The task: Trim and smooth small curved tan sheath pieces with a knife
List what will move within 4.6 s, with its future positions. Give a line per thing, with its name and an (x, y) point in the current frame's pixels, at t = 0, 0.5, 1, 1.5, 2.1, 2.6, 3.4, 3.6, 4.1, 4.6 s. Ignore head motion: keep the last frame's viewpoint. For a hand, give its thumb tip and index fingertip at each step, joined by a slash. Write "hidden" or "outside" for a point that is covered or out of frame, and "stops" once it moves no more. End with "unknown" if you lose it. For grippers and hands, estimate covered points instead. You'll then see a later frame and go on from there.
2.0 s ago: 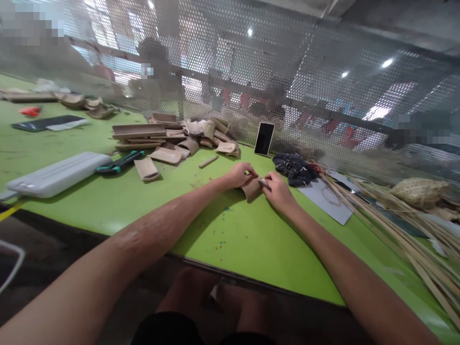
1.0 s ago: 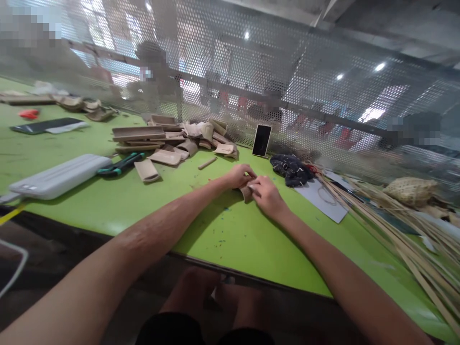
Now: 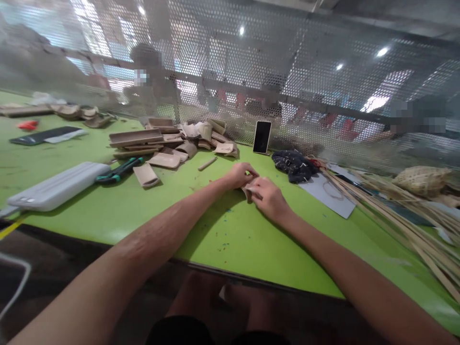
small white-wrapped knife: (249, 192) (262, 184) (249, 194) (254, 189) (264, 182) (251, 192) (257, 187) (258, 187) (261, 185) (252, 189)
right hand: (254, 189)/(247, 190) (259, 188)/(254, 192) (253, 192)/(248, 193) (255, 193)/(252, 195) (263, 188)/(260, 189) (254, 193)/(249, 192) (259, 191)/(256, 195) (258, 192)/(256, 196) (259, 191)/(257, 195) (258, 191)/(254, 193)

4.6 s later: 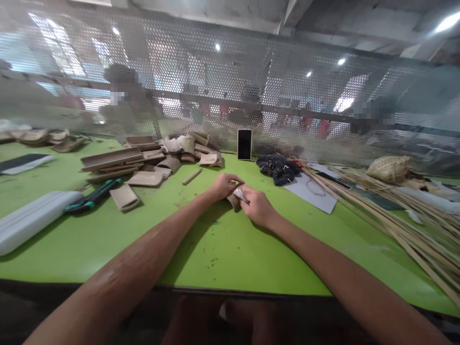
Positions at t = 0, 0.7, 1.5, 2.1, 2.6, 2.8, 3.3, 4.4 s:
small white-wrapped knife: (239, 195) (237, 196) (241, 192) (247, 188) (237, 196) (247, 187) (236, 197) (257, 183)
right hand: (245, 196)/(242, 198) (243, 197)/(239, 198) (245, 196)/(240, 196) (249, 194)/(245, 194) (244, 198)/(239, 198) (247, 194)/(242, 194) (243, 197)/(238, 198) (258, 190)/(257, 195)

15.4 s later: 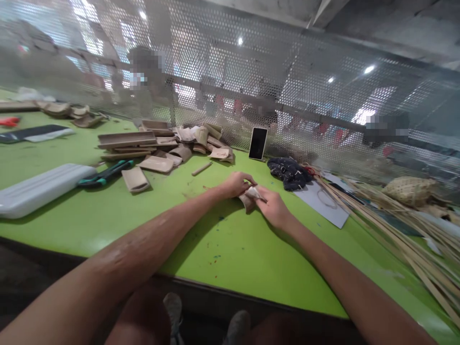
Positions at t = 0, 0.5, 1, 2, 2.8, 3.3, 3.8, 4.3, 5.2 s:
small white-wrapped knife: (254, 194) (257, 192) (262, 188) (255, 193) (261, 190) (258, 191) (254, 199) (262, 189) (265, 186)
right hand: (253, 198)/(248, 200) (254, 195)/(250, 198) (257, 194)/(255, 198) (255, 197)/(250, 200) (258, 198)/(254, 199) (258, 197)/(255, 201) (257, 201)/(260, 208) (259, 197)/(262, 203) (259, 194)/(264, 202)

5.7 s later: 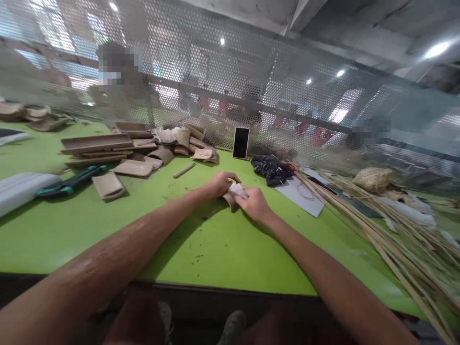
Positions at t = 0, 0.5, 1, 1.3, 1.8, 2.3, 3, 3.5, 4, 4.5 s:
small white-wrapped knife: (238, 191) (236, 194) (244, 186) (236, 192) (244, 188) (249, 183) (235, 196) (249, 185) (246, 185) (239, 191)

